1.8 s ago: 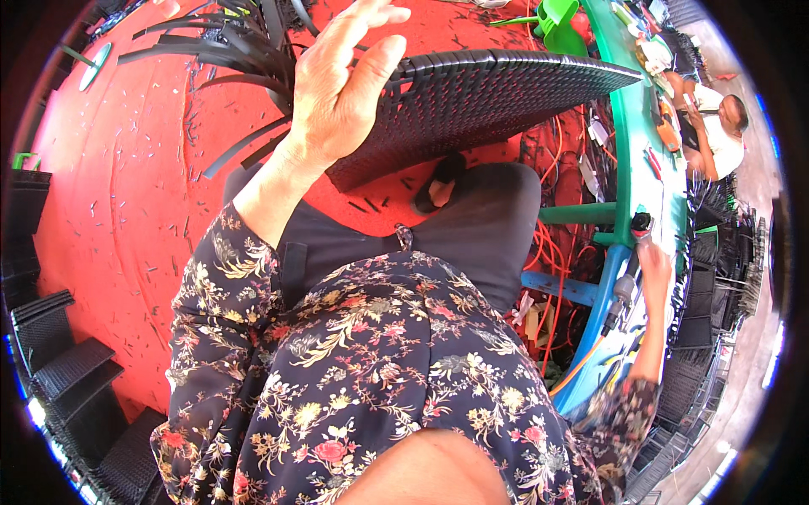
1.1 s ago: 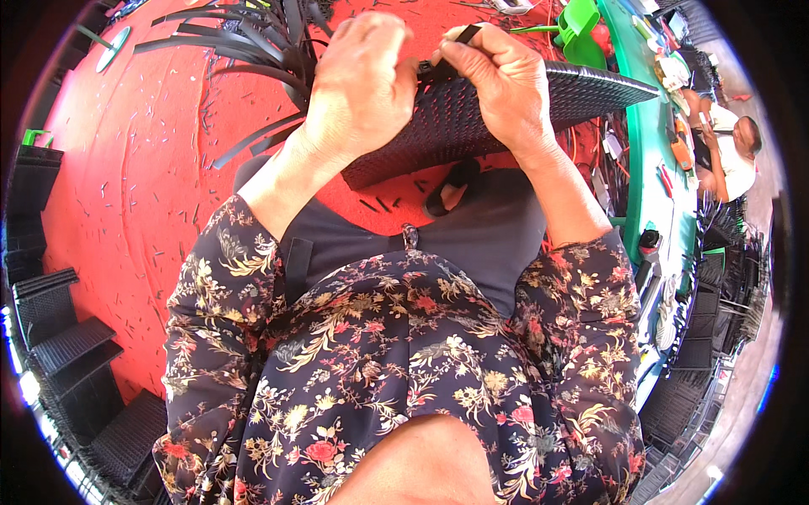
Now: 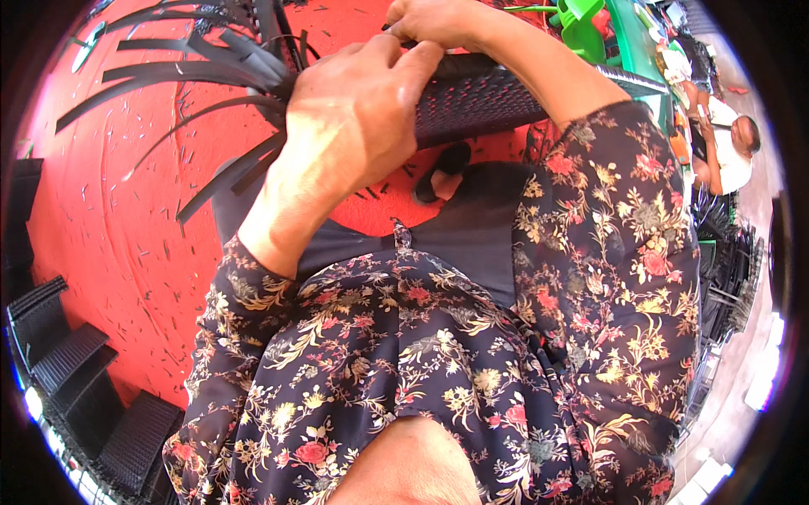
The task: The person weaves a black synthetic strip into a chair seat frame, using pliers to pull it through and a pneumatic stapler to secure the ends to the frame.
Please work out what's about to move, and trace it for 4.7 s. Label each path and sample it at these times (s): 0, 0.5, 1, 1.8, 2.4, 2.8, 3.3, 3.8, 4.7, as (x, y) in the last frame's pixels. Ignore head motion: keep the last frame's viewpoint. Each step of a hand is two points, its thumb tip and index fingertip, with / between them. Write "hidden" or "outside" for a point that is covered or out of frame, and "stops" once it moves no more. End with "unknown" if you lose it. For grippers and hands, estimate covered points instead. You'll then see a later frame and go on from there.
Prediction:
black woven chair frame: (460, 104) (451, 101) (452, 97) (454, 100) (418, 119) (431, 120) (452, 107) (443, 126) (434, 106)
grey pneumatic stapler: (655, 282) (655, 282) (655, 282) (655, 282) (655, 282) (655, 282) (655, 282) (655, 282) (624, 257)
left hand: (405, 76)/(426, 49) (393, 68)/(414, 48) (383, 68)/(411, 40) (393, 73)/(426, 50) (377, 63)/(397, 51) (382, 79)/(383, 33) (403, 71)/(395, 36) (369, 54)/(368, 40) (367, 72)/(363, 55)
right hand: (382, 41)/(395, 44) (389, 21)/(378, 2) (406, 36)/(373, 38) (419, 57)/(393, 63) (418, 83)/(417, 69) (422, 62)/(411, 53) (401, 52)/(396, 45) (466, 66)/(465, 32) (614, 259)/(616, 258)

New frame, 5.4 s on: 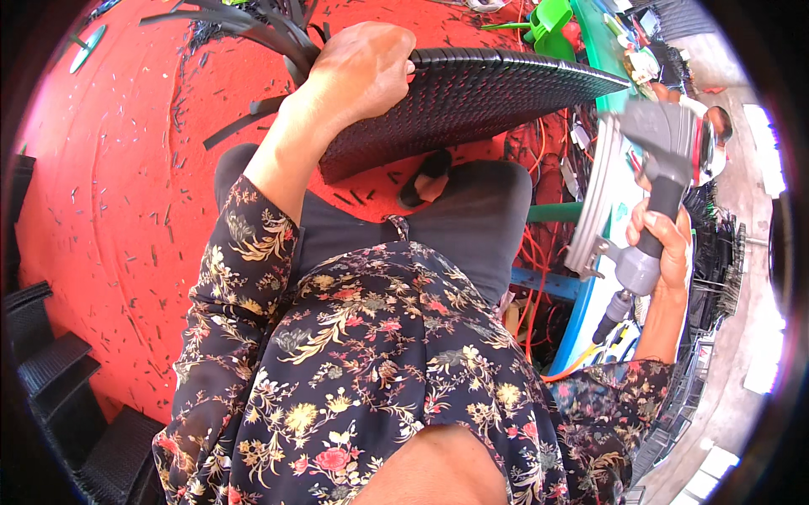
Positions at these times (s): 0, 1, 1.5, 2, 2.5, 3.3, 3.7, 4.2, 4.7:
black woven chair frame: (449, 101) (445, 128) (447, 113) (459, 105) (443, 91) (435, 85) (436, 82) (417, 89) (428, 88)
grey pneumatic stapler: (651, 189) (499, 169) (556, 174) (633, 263) (615, 284) stops
yellow-handled pliers: (623, 365) (623, 365) (623, 365) (623, 365) (623, 365) (619, 340) (598, 146) (461, 25) (486, 24)
left hand: (401, 60)/(400, 51) (420, 79)/(421, 78) (413, 60)/(436, 26) (373, 46)/(371, 20) (292, 31)/(300, 10) (357, 35)/(374, 9) (355, 35)/outside (354, 45)/outside (357, 32)/outside
right hand: (651, 213)/(639, 186) (583, 181)/(576, 193) (595, 159)/(581, 141) (608, 259)/(630, 252) (613, 340)/(623, 350) (615, 362)/(621, 361) (596, 210)/(624, 146) (508, 90)/(481, 21) (506, 91)/(485, 45)

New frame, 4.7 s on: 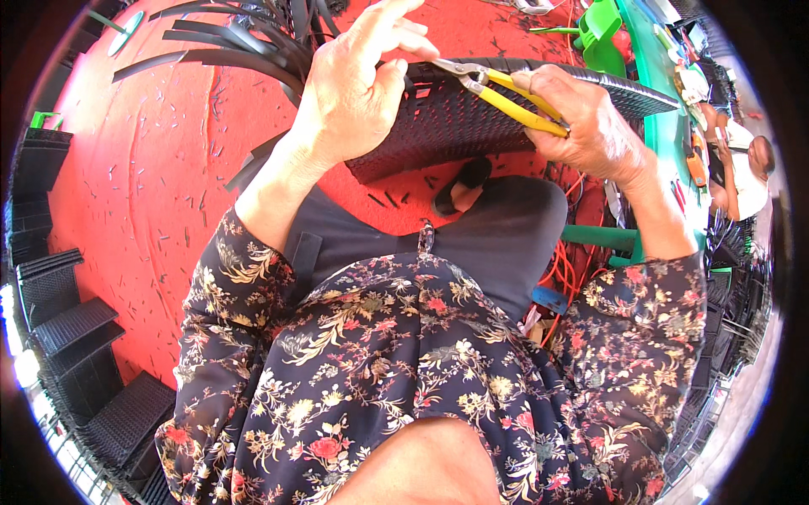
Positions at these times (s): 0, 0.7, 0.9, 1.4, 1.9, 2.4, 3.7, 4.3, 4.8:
black woven chair frame: (455, 122) (456, 122) (467, 127) (444, 137) (438, 144) (465, 145) (472, 122) stops
yellow-handled pliers: (493, 88) (637, 372) (635, 374) (615, 388) (615, 388) hidden hidden hidden hidden
left hand: (386, 60)/outside (399, 45)/outside (402, 48)/outside (420, 67)/outside (409, 81)/(409, 74) (434, 107)/(423, 92) (399, 94)/(431, 70) (406, 125)/(432, 76) (417, 114)/(435, 78)
right hand: (539, 122)/(519, 73) (624, 379)/(639, 385) (615, 232)/(624, 203) (431, 70)/(441, 36) (476, 78)/(454, 95) (471, 67)/(467, 91) (431, 57)/(393, 44) (422, 67)/(400, 65) (435, 78)/(393, 68)

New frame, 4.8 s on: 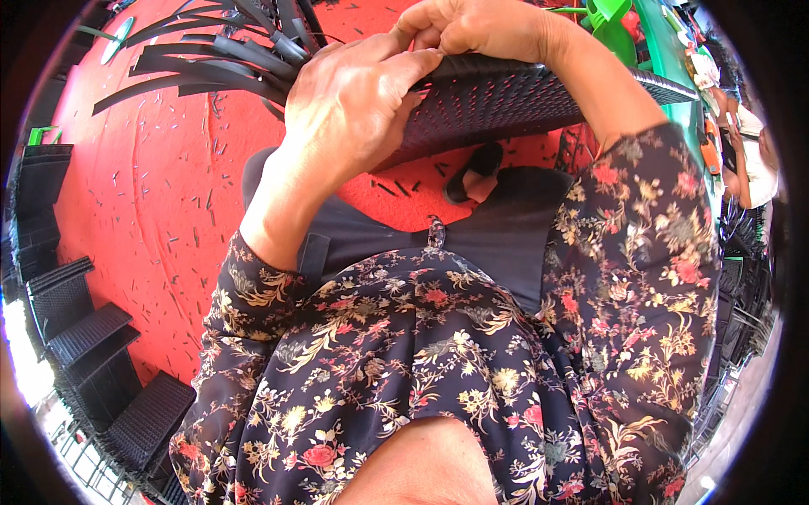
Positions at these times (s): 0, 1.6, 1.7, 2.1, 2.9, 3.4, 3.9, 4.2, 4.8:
black woven chair frame: (478, 106) (485, 109) (483, 129) (502, 106) (448, 103) (448, 102) (444, 130) (448, 131) (452, 131)
grey pneumatic stapler: hidden hidden hidden (646, 304) (664, 281) (624, 155) (582, 139) (584, 138) (595, 146)
left hand: (415, 94)/(432, 55) (422, 74)/(412, 63) (409, 68)/(403, 59) (375, 41)/(376, 27) (391, 71)/(385, 65) (400, 69)/(393, 64) (424, 76)/(417, 66) (426, 77)/(423, 66) (422, 76)/(430, 66)
right hand: (434, 57)/(389, 49) (415, 45)/(408, 39) (408, 24)/(406, 17) (658, 295)/(665, 296) (645, 287)/(648, 289) (586, 220)/(571, 156) (553, 207)/(544, 179) (558, 195)/(552, 189) (577, 182)/(560, 159)

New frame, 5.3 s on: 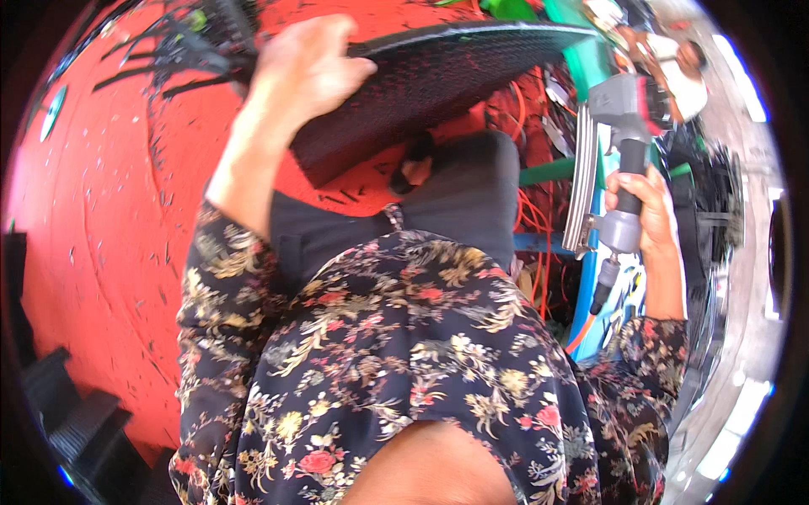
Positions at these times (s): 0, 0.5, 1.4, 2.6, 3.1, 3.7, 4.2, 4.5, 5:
black woven chair frame: (411, 91) (407, 74) (391, 71) (395, 68) (374, 73) (355, 88) (367, 91) (370, 94) (392, 78)
grey pneumatic stapler: (623, 158) (636, 246) (624, 230) stops
yellow-handled pliers: hidden (623, 319) (654, 187) (646, 206) hidden hidden hidden hidden hidden
left hand: (361, 61)/(342, 33) (261, 44)/(257, 31) (289, 31)/(292, 10) (336, 59)/(362, 23) (293, 9)/outside outside (310, 43)/(322, 32) (334, 68)/(332, 50) (358, 68)/(335, 58)
right hand: (621, 179)/(618, 169) (602, 228)/(626, 223) (633, 191)/(655, 168) (633, 207)/(643, 202) (522, 91)/(522, 53) (336, 44)/(323, 22) (347, 14)/(336, 9) (369, 17)/(354, 20) outside

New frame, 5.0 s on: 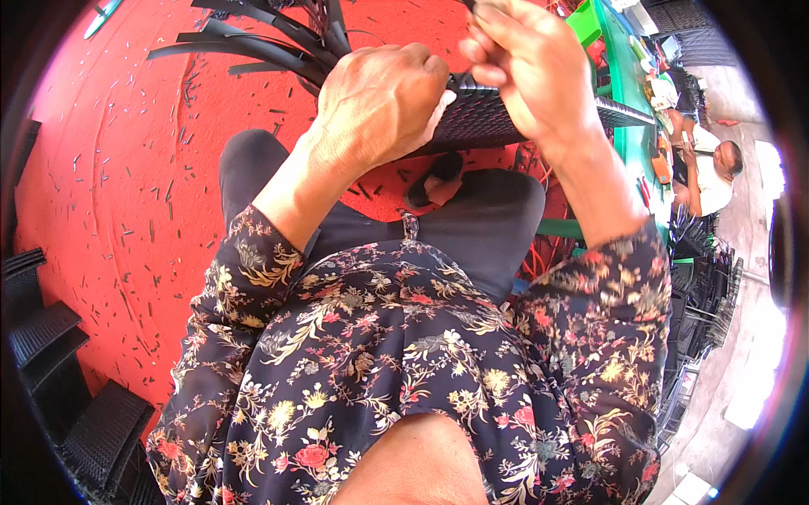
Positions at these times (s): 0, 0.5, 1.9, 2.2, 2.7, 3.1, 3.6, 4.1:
black woven chair frame: (474, 120) (476, 113) (473, 107) (478, 104) (481, 106) (474, 99) (458, 110) (458, 118)
left hand: (442, 96)/(425, 79) (436, 88)/(441, 66) (407, 101)/(452, 55) (411, 98)/(446, 60) (413, 89)/(447, 59) (412, 80)/(439, 54) (408, 74)/(428, 47) (419, 78)/(412, 61)
right hand: (487, 16)/(475, 24) (408, 24)/(415, 32) (421, 47)/(404, 43) (419, 55)/(401, 57) (426, 74)/(399, 79) (448, 32)/(433, 16) (470, 66)/(479, 67) (499, 55)/(496, 72)

